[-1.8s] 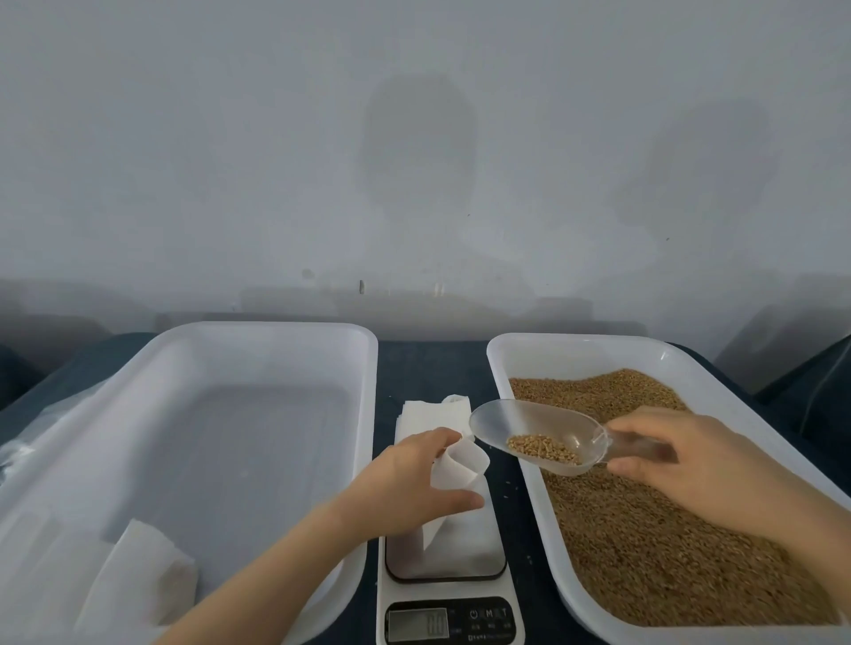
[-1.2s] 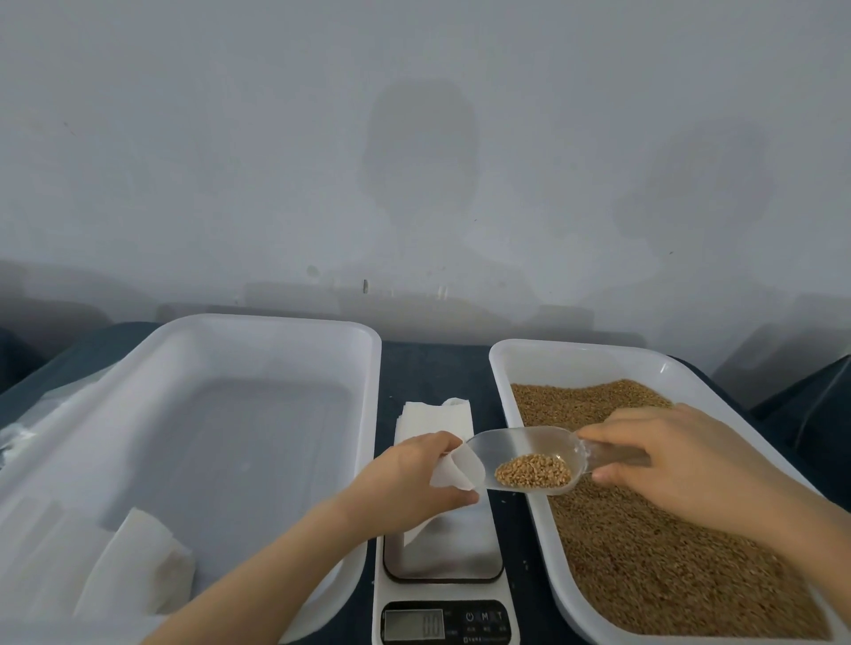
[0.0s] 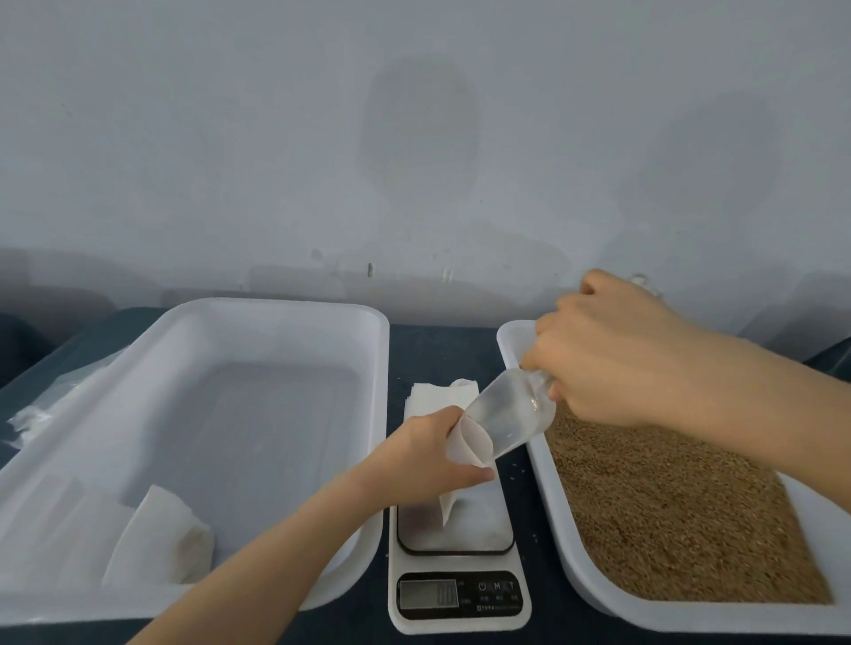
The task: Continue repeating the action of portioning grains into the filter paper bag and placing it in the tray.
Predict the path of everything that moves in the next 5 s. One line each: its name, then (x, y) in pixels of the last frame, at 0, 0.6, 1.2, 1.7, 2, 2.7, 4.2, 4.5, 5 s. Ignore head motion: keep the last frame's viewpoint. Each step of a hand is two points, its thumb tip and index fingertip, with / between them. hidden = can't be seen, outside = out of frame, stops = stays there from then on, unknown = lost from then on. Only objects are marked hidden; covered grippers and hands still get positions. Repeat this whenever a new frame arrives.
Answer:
clear plastic scoop: (515, 407) (586, 327) (616, 411) (583, 416) (572, 406) (574, 373) (518, 405) (521, 408) (563, 361)
right hand: (548, 363)/(556, 373) (608, 354)/(626, 348) (624, 450)/(637, 415) (589, 444)/(595, 420) (574, 426)/(587, 417) (578, 407)/(593, 401) (577, 382)/(559, 370) (556, 382)/(537, 370) (619, 367)/(608, 337)

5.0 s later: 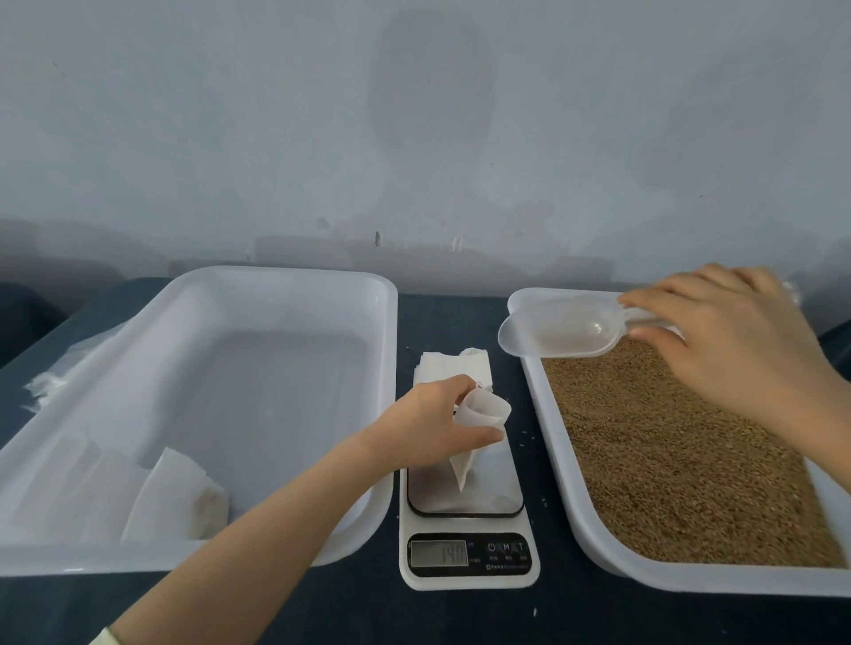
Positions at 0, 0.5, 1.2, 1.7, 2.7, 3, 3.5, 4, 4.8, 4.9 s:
clear plastic scoop: (578, 326) (626, 369) (603, 393) (624, 404) stops
left hand: (502, 428)/(482, 396) (502, 428)/(484, 397) (501, 428)/(482, 399) (478, 426)/(492, 390) (441, 398)/(451, 388) (449, 409)/(455, 393) (450, 416)/(457, 394) (456, 419)/(459, 394) (470, 427)/(452, 413) (467, 423)/(448, 416)
right hand: (637, 332)/(626, 300) (663, 374)/(661, 362) (624, 403)/(636, 380) (475, 428)/(476, 422) (500, 401)/(496, 398) (497, 405)/(495, 398) (503, 407)/(496, 393) (504, 407)/(497, 393) (494, 417)/(497, 413) (496, 416)/(497, 414)

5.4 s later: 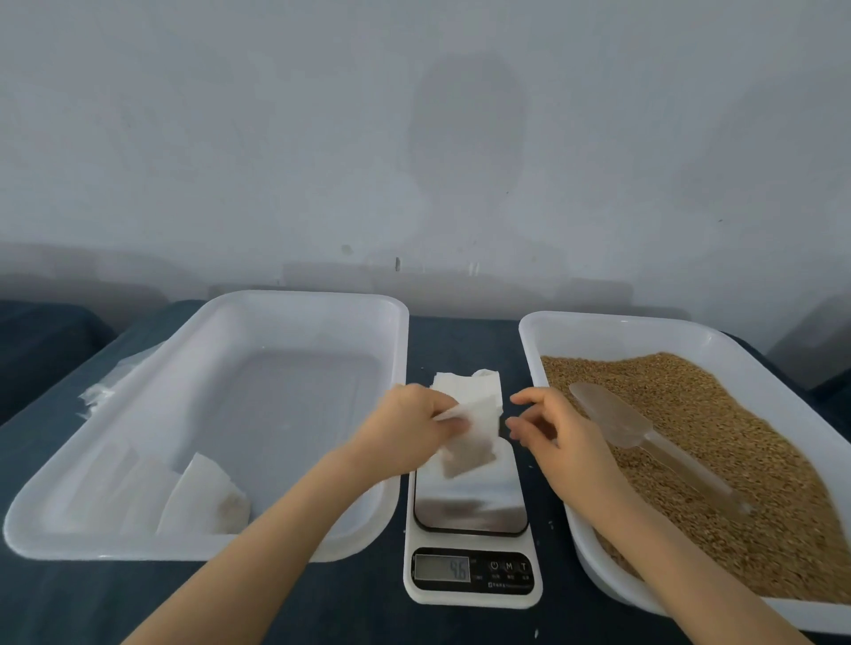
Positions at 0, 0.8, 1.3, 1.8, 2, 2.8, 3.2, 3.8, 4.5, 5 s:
white filter paper bag: (468, 438) (236, 510) (234, 500) (232, 486) stops
white filter paper bag: hidden (465, 397) (465, 397) (481, 395) (483, 395) (470, 346) (478, 403) (498, 417) (503, 416) (484, 410)
left hand: (461, 415)/(435, 438) (212, 484)/(206, 468) (335, 407)/(323, 390) (447, 400)/(450, 389) (452, 394)/(454, 393) (455, 354)/(450, 355) (476, 394)/(482, 396) (479, 380)/(490, 391) (487, 405)/(497, 417) (489, 396)/(494, 409)
right hand: (509, 421)/(510, 402) (514, 416)/(510, 398) (524, 410)/(516, 396) (528, 406)/(519, 396) (521, 405)/(511, 396) (523, 409)/(509, 401) (507, 366)/(502, 368) (507, 382)/(498, 360) (506, 385)/(498, 358) (492, 385)/(479, 379)

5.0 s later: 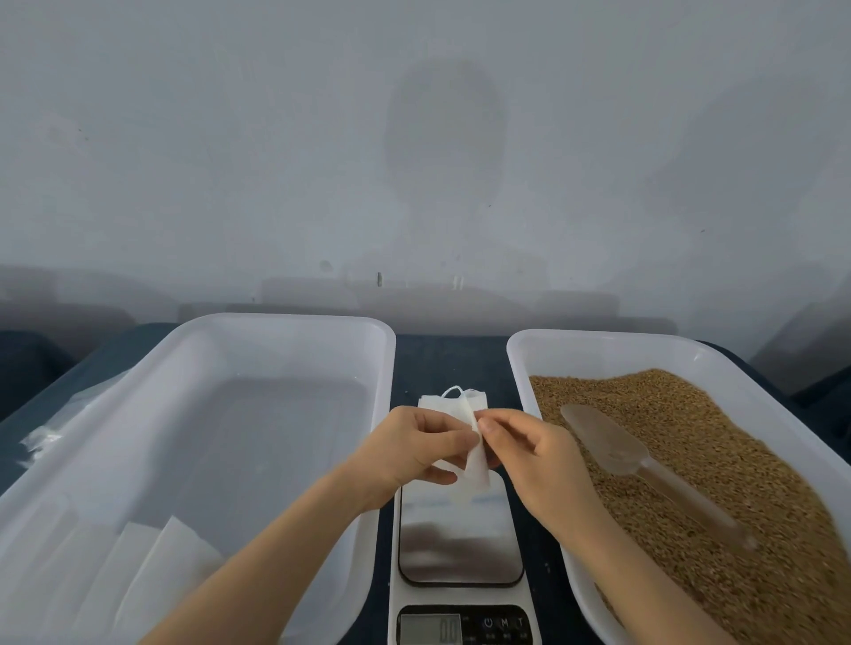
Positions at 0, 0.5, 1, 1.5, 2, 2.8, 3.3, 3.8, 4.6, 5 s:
white filter paper bag: (472, 450) (475, 447) (463, 421) (479, 418) (478, 418) (474, 447) (465, 445) (470, 451) (469, 462) (475, 470)
left hand: (478, 433)/(483, 448) (484, 439)/(486, 453) (470, 428)/(468, 442) (443, 393)/(441, 387) (431, 385)/(435, 413) (502, 464)/(489, 409) (500, 462)/(484, 416) (497, 473)/(489, 423) (497, 468)/(480, 436) (504, 484)/(481, 444)
right hand: (480, 421)/(466, 416) (477, 427)/(463, 421) (486, 439)/(470, 434) (484, 427)/(485, 446) (490, 421)/(482, 427) (483, 418)/(473, 443) (468, 449)/(470, 442) (474, 449)/(483, 450) (551, 386)/(542, 387) (645, 466)/(654, 478)

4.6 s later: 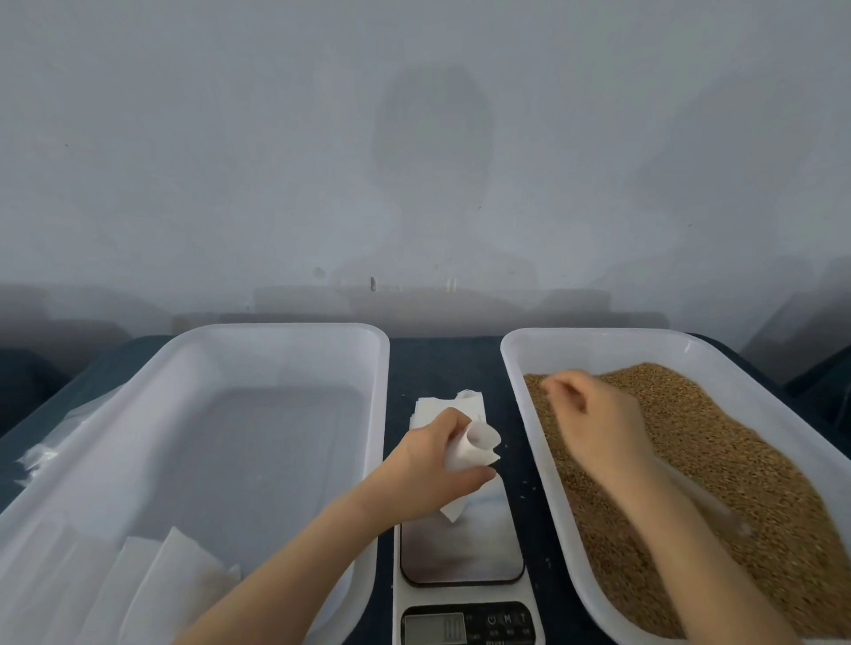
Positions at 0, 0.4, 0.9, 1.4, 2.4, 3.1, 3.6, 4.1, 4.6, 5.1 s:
clear plastic scoop: (681, 481) (615, 442) (605, 415) (559, 423) (563, 420) (576, 398) (580, 406) (555, 444) (543, 450) (524, 441)
white filter paper bag: (467, 463) (473, 470) (473, 476) (472, 477) (473, 477) (473, 476) (472, 472) (469, 474) (464, 490) (459, 503)
left hand: (494, 468)/(477, 436) (502, 483)/(478, 444) (502, 488)/(480, 444) (503, 489)/(478, 445) (500, 491)/(480, 448) (498, 492)/(482, 441) (495, 485)/(486, 433) (501, 481)/(490, 436) (504, 498)/(496, 453) (512, 497)/(498, 455)
right hand: (544, 384)/(536, 385) (640, 459)/(650, 471) (590, 441)/(619, 437) (556, 445)/(571, 449) (561, 443)/(577, 432) (565, 424)/(580, 429) (625, 442)/(611, 417) (607, 454)/(580, 415) (586, 439)/(557, 403) (558, 407)/(528, 390)

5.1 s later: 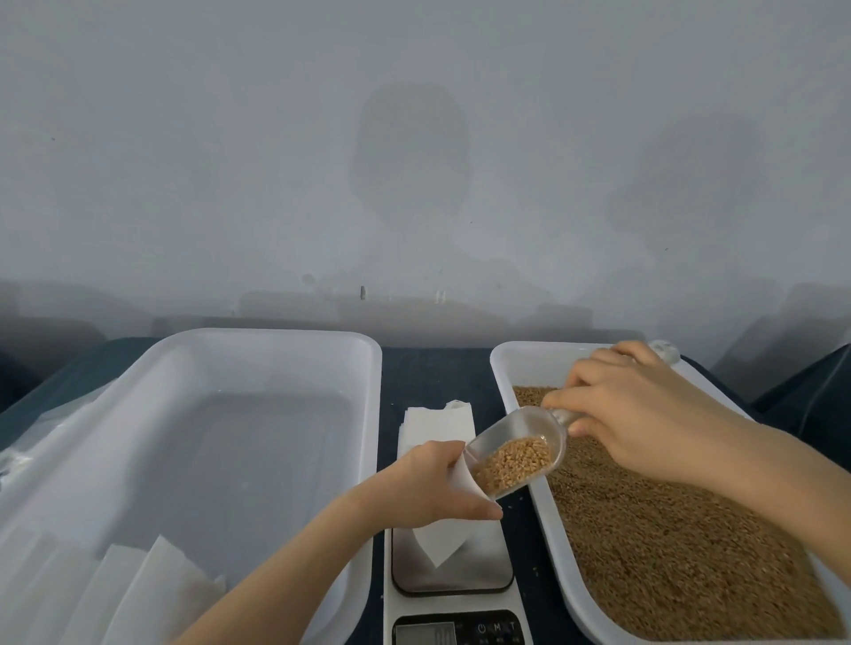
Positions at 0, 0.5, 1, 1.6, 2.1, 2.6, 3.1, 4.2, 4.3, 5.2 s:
clear plastic scoop: (523, 450) (504, 439) (513, 443) (516, 434) (608, 434) (563, 451) (549, 451) (538, 453) (533, 451) (507, 428)
left hand: (505, 506)/(490, 464) (500, 509)/(484, 471) (497, 512)/(478, 445) (476, 493)/(465, 445) (478, 500)/(465, 462) (479, 496)/(471, 458) (478, 498)/(471, 462) (482, 497)/(475, 461) (483, 497)/(474, 460) (486, 482)/(468, 454)
right hand: (551, 418)/(523, 401) (571, 392)/(543, 416) (560, 421)/(528, 409) (548, 404)/(535, 388) (622, 451)/(640, 436) (583, 485)/(587, 465) (567, 487)/(563, 470) (581, 456)/(565, 424) (575, 447)/(557, 414) (529, 395)/(518, 387)

